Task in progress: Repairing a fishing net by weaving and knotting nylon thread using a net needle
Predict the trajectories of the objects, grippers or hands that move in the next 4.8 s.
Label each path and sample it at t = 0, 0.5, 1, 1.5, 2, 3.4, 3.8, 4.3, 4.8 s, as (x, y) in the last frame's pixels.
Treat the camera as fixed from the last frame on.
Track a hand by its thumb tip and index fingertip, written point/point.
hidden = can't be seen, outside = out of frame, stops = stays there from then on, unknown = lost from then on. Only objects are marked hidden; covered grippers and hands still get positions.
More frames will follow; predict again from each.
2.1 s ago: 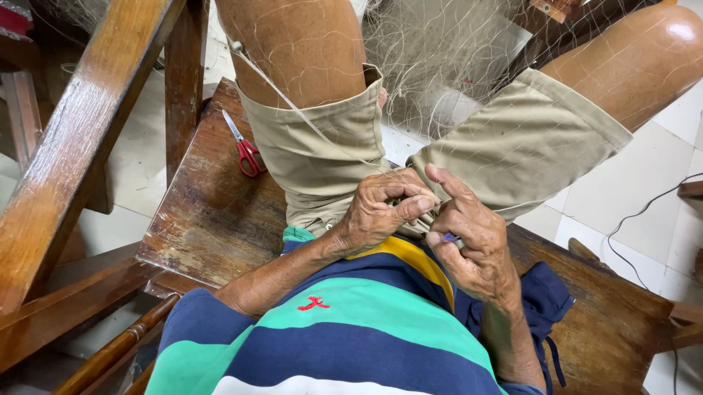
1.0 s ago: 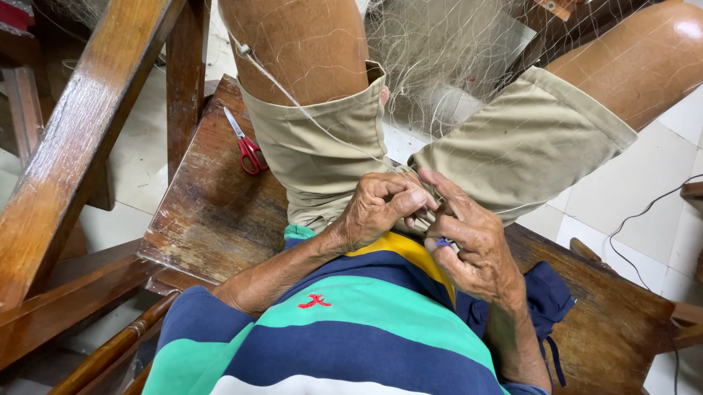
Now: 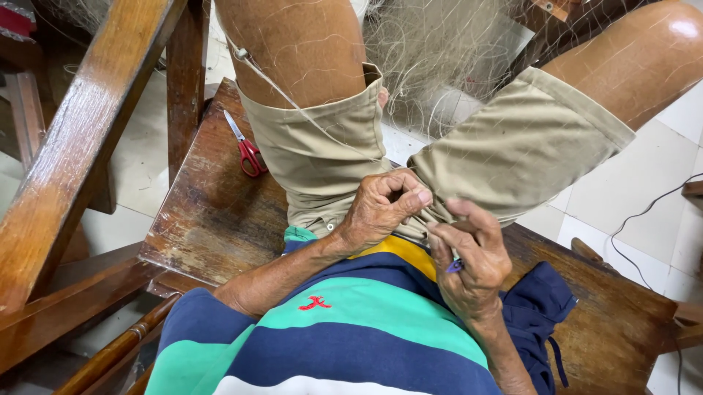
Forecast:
blue net needle: (455, 266) (440, 266) (429, 275) (424, 280) (442, 269) (540, 263) (540, 253) (540, 263) (554, 290)
white net edge cord: (371, 160) (367, 167) (369, 168) (372, 171) (373, 166) (374, 183) (373, 177) (381, 168) (370, 156)
left hand: (430, 189)/(423, 201) (445, 195)/(437, 204) (446, 188)/(438, 200) (451, 193)/(440, 207) (443, 184)/(444, 199) (428, 211)/(437, 182) (425, 210)/(434, 174) (404, 184)/(415, 160) (381, 159)/(396, 156)
right hand: (433, 232)/(429, 226) (422, 234)/(418, 232) (412, 243)/(411, 242) (410, 248)/(408, 250) (421, 242)/(416, 242) (530, 248)/(519, 215) (547, 246)/(531, 235) (534, 265)/(547, 240) (530, 285)/(525, 253)

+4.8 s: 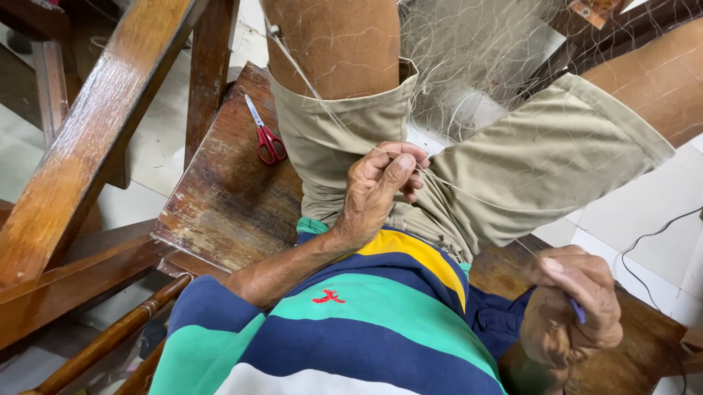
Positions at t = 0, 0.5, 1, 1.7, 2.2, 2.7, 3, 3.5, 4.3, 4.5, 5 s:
blue net needle: (577, 309) (568, 302) (510, 257) (463, 250) (467, 241) (484, 296) (488, 306) (481, 298) (424, 180) (424, 178) (444, 194)
white net edge cord: (398, 157) (389, 155) (391, 155) (415, 167) (415, 167) (426, 183) (414, 186) (425, 195) (439, 205) stops
nylon fishing net: (481, 64) (482, 65) (480, 63) (483, 63) (483, 63) (482, 67) (476, 63) (483, 63) (486, 75) (483, 74) (493, 75)
left hand: (407, 160)/(422, 158) (398, 159)/(412, 163) (396, 154)/(416, 146) (434, 255)/(439, 209) (442, 240)/(460, 228) (463, 283)/(481, 279) (467, 292)/(487, 288) (458, 286)/(479, 278) (410, 162)/(394, 176) (397, 160)/(390, 176) (427, 164)/(416, 177)
right hand: (552, 302)/(549, 269) (551, 304)/(546, 263) (507, 263)/(503, 251) (470, 252)/(484, 248) (465, 243)/(469, 236) (445, 192)/(427, 181) (438, 188)/(422, 185) (447, 197)/(437, 195) (458, 204)/(445, 203) stops

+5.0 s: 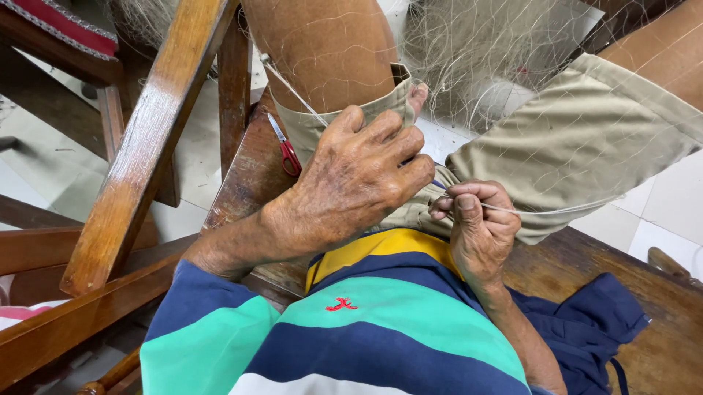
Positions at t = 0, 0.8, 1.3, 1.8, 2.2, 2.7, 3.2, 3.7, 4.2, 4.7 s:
blue net needle: (437, 183) (458, 211) (522, 331) (524, 363) (488, 209) (492, 76) (490, 81) (447, 53) (566, 218) (561, 282)
white net edge cord: (450, 196) (474, 204) (422, 197) (419, 197) (364, 166) (427, 203) (429, 205) (440, 194) (367, 164) (354, 136)
nylon fishing net: (485, 57) (489, 54) (476, 53) (468, 53) (475, 51) (479, 13) (500, 18) (509, 50) (476, 46) (467, 42)
left hand: (417, 155)/(407, 168) (450, 186)/(452, 192) (501, 264)/(518, 291) (512, 345)/(525, 333) (467, 199)/(498, 190) (477, 102)/(496, 77) (479, 100)/(501, 72) (446, 76)/(451, 49) (537, 192)/(557, 181) (541, 254)/(555, 255)
right hand: (466, 196)/(456, 193) (454, 195)/(446, 199) (447, 193)/(441, 202) (453, 200)/(440, 200) (463, 205)/(461, 226) (469, 208)/(444, 206) (471, 204)/(446, 206) (469, 192)/(447, 194) (460, 195)/(470, 176) (544, 255)/(562, 221)

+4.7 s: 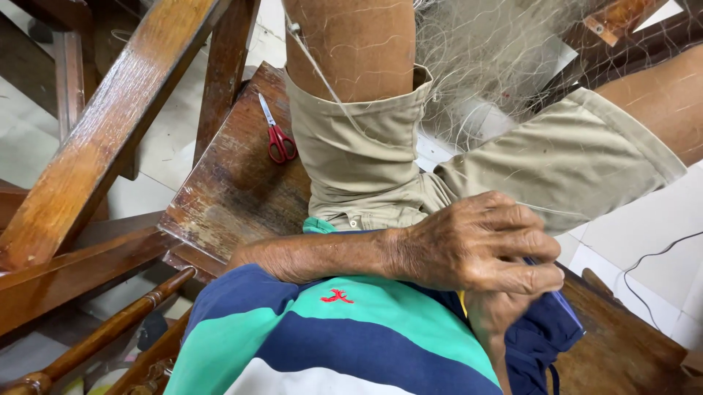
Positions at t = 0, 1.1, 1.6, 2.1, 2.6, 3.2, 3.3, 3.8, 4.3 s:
blue net needle: (560, 301) (558, 226) (595, 189) (605, 153) (462, 103) (339, 128) (344, 117) (373, 81) (376, 55)
white net edge cord: (368, 137) (398, 151) (423, 179) (425, 183) (423, 185) (329, 91) (325, 85) (390, 174) (422, 184)
nylon fishing net: (497, 66) (495, 67) (498, 68) (498, 72) (502, 43) (499, 61) (500, 58) (527, 50) (550, 50)
left hand: (545, 274)/(556, 276) (432, 175)/(438, 146) (454, 203)/(452, 174) (455, 210)/(450, 187) (451, 208)/(444, 194) (452, 218)/(432, 216) (453, 219)/(429, 219) (452, 209)/(445, 219) (447, 195)/(450, 192)
right hand: (534, 273)/(552, 244) (606, 241)/(595, 225) (660, 198)/(628, 178) (692, 145)/(654, 130) (456, 117)/(436, 111) (341, 142)/(327, 124) (348, 130)/(334, 113) (374, 94)/(356, 79) (380, 65)/(372, 56)

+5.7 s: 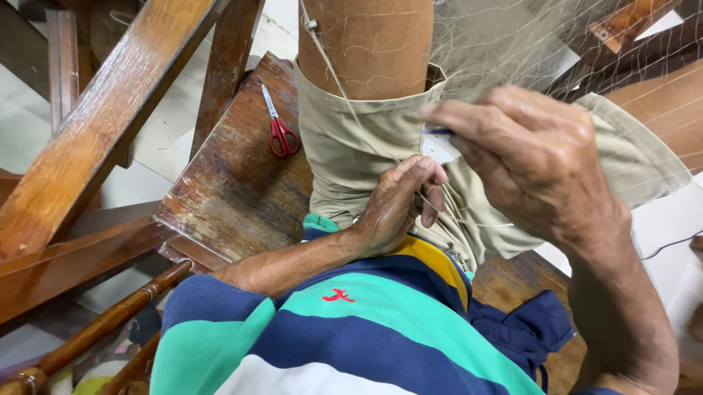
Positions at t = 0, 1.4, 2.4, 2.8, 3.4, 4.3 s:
blue net needle: (438, 131) (431, 248) (455, 244) (472, 203) (458, 197) (446, 205)
white net edge cord: (395, 160) (409, 163) (429, 188) (412, 161) (404, 157) (405, 160)
left hand: (428, 161)/(442, 182) (439, 160)/(455, 177) (451, 162)/(460, 183) (456, 165)/(465, 185) (459, 172)/(467, 188) (461, 172)/(453, 191)
right hand: (451, 131)/(433, 113) (431, 254)/(435, 244) (448, 252)/(461, 242) (459, 202)/(474, 203) (467, 199)/(479, 200) (440, 212)/(446, 194)

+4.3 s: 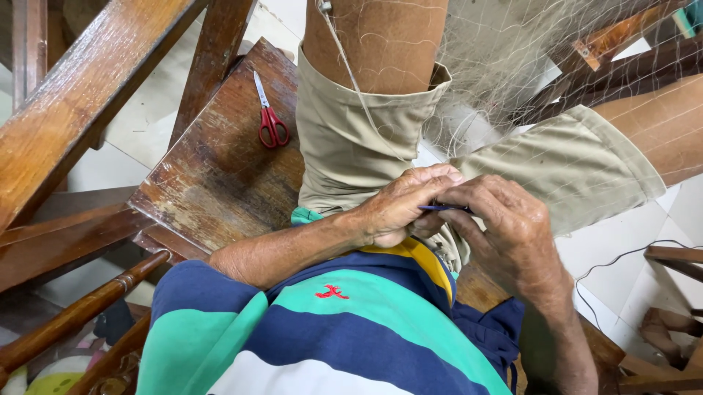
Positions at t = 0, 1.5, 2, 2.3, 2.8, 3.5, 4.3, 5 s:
blue net needle: (445, 207) (583, 279) (549, 244) (505, 233) (517, 232) (553, 223) (540, 155) (559, 191)
white net edge cord: (404, 160) (437, 182) (433, 182) (431, 182) (423, 182) (423, 184) (407, 165) (398, 163)
left hand: (459, 176)/(450, 193) (464, 202)/(473, 196) (464, 199)/(468, 194) (462, 197)/(465, 193) (450, 202)/(464, 192) (456, 206)/(460, 195) (451, 201)/(449, 200) (449, 193)/(452, 203)
right hand: (439, 213)/(445, 197) (620, 297)/(645, 284) (507, 249)/(527, 217) (480, 234)/(492, 219) (498, 222)/(504, 224) (524, 209)/(534, 213) (526, 142)/(526, 152) (535, 168)/(542, 180)

